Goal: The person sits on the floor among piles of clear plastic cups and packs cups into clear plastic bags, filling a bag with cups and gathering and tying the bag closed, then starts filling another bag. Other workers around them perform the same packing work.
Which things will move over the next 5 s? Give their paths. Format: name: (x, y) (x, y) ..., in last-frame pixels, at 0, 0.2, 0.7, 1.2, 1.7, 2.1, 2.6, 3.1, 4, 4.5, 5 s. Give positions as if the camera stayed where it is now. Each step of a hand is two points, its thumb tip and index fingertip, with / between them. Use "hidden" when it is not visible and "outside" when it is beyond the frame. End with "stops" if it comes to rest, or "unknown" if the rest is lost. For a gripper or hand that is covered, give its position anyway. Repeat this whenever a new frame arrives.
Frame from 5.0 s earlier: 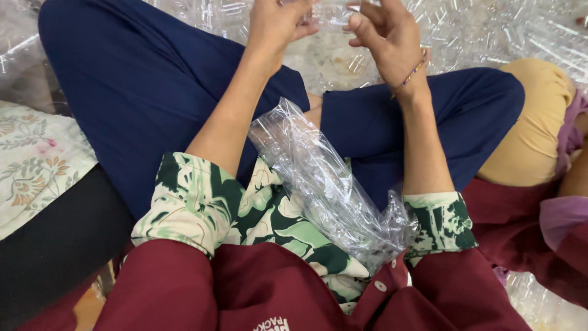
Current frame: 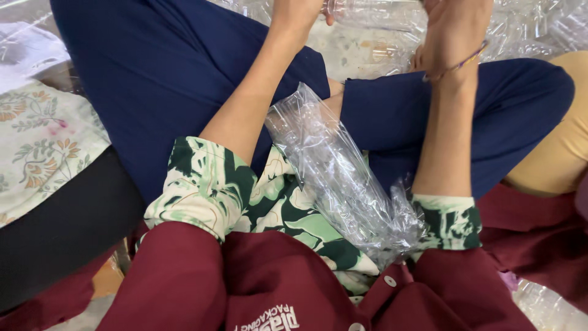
clear plastic bag of cups: (338, 175) (338, 175) (338, 175) (338, 175) (338, 175) (338, 175) (338, 175) (362, 206) (396, 182) (413, 182) (375, 182)
stack of clear plastic cups: (367, 9) (379, 31) (382, 16) outside outside outside (523, 105) (431, 214) (402, 177) hidden hidden

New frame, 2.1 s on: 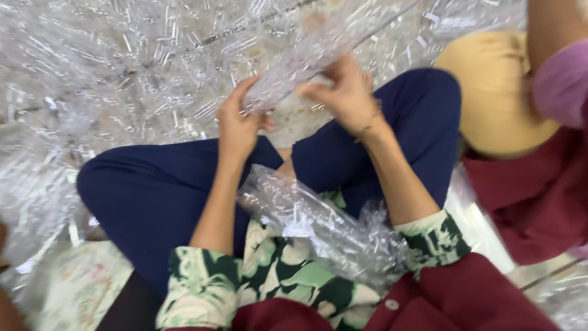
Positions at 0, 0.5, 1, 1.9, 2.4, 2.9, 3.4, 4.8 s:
clear plastic bag of cups: (322, 225) (322, 225) (351, 239) (358, 207) (370, 202) (330, 216) stops
stack of clear plastic cups: (317, 53) (415, 106) (428, 220) (383, 197) hidden hidden hidden hidden
left hand: (262, 109)/(262, 81) (346, 235)/(342, 191) (393, 211)/(391, 209) (535, 260)/(528, 251) (426, 173)/(401, 154) (352, 147)/(351, 141) (295, 128)/(293, 122) (299, 103)/(275, 80)
right hand: (298, 92)/(312, 40) (384, 135)/(392, 117) (473, 232)/(457, 200) (470, 246)/(445, 230) (480, 154)/(479, 144) (330, 93)/(326, 73) (450, 109)/(456, 96) (298, 79)/(293, 80)

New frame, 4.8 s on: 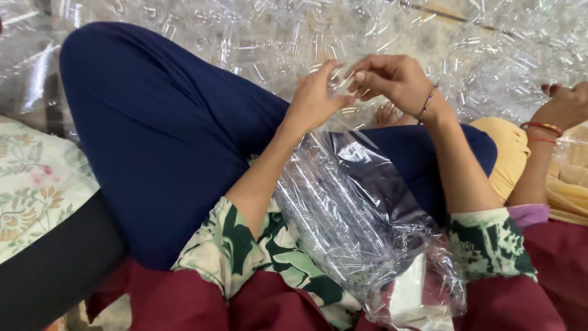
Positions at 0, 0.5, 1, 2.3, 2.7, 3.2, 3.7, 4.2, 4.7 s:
stack of clear plastic cups: (340, 81) (323, 78) (327, 80) (331, 79) (332, 74) (334, 68) (325, 59) (321, 62) (303, 48)
left hand: (350, 101)/(339, 66) (317, 89)/(319, 81) (327, 94)/(320, 77) (328, 98)/(321, 72) (331, 95)/(322, 81) (343, 81)/(338, 71) (331, 78)/(329, 68) (335, 77)/(335, 65) (318, 68)/(317, 55)
right hand: (367, 80)/(358, 77) (373, 49)/(367, 57) (363, 130)/(341, 116) (386, 71)/(391, 63) (394, 79)/(389, 57) (354, 99)/(356, 70) (383, 87)/(399, 58) (364, 97)/(361, 43) (345, 111)/(342, 96)

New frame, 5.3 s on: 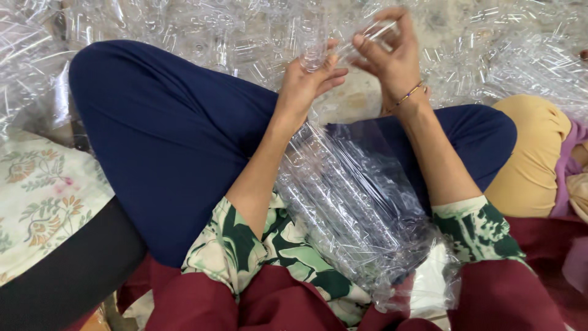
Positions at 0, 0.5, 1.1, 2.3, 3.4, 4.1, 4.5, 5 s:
stack of clear plastic cups: (312, 37) (334, 51) (307, 50) (313, 33) (308, 25) (304, 29) (311, 30) (305, 27)
left hand: (330, 58)/(333, 46) (309, 78)/(317, 66) (319, 62)/(317, 59) (323, 56)/(319, 46) (326, 49)/(327, 37) (323, 49)/(326, 41) (330, 55)/(336, 48) (328, 53)/(335, 47)
right hand: (363, 40)/(383, 20) (365, 52)/(392, 7) (375, 60)/(383, 59) (375, 21)/(382, 16) (410, 9)/(403, 1) (397, 8)/(374, 13) (403, 7)/(382, 6) (391, 14)/outside

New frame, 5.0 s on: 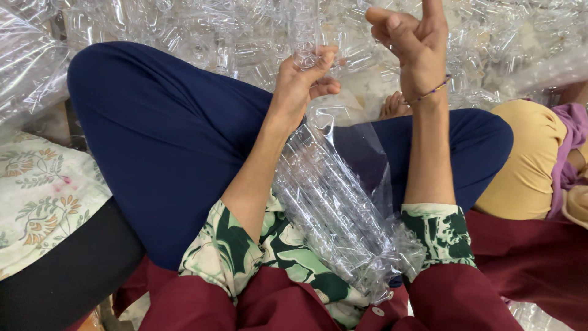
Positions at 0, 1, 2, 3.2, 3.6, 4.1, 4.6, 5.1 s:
stack of clear plastic cups: (304, 29) outside (273, 4) (297, 26) (285, 27) (287, 30) (287, 31) (296, 35)
left hand: (326, 55)/(334, 49) (311, 46)/(316, 39) (315, 42)/(330, 53) (345, 80)/(349, 36) (334, 62)/(327, 21) (322, 49)/(308, 15) (316, 48)/(314, 38) (324, 55)/(322, 38)
right hand: (389, 18)/outside outside (341, 58)/outside (447, 20)/outside (414, 28)/(420, 25) (385, 41)/(397, 33) (335, 106)/(333, 53) (377, 76)/(353, 49)

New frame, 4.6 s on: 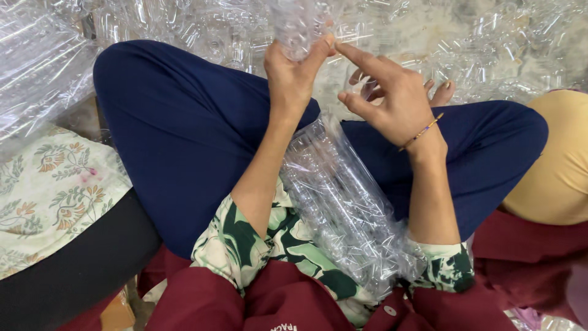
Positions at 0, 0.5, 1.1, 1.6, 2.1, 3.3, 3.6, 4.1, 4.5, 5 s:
clear plastic bag of cups: (342, 207) (342, 207) (342, 207) (342, 207) (342, 207) (342, 207) (342, 207) (355, 212) (370, 195) (378, 190)
stack of clear plastic cups: (299, 23) (308, 26) (289, 27) (298, 27) (370, 38) (438, 83) (567, 191) (407, 255) (408, 210) (414, 190)
left hand: (328, 39)/(326, 29) (336, 46)/(335, 28) (330, 39)/(326, 10) (336, 51)/(326, 10) (349, 78)/(340, 42) (383, 138)/(392, 66) (403, 279)/(438, 201) (445, 233)/(455, 221) (496, 287)/(496, 284) (521, 281)/(526, 280)
right hand: (347, 99)/(345, 44) (391, 67)/(367, 38) (456, 35)/(425, 33) (384, 47)/(402, 9) (383, 54)/outside (383, 124)/(433, 67) (488, 205)/(541, 156) (447, 302)/(438, 261) (426, 299)/(417, 265) (426, 274)/(423, 249)

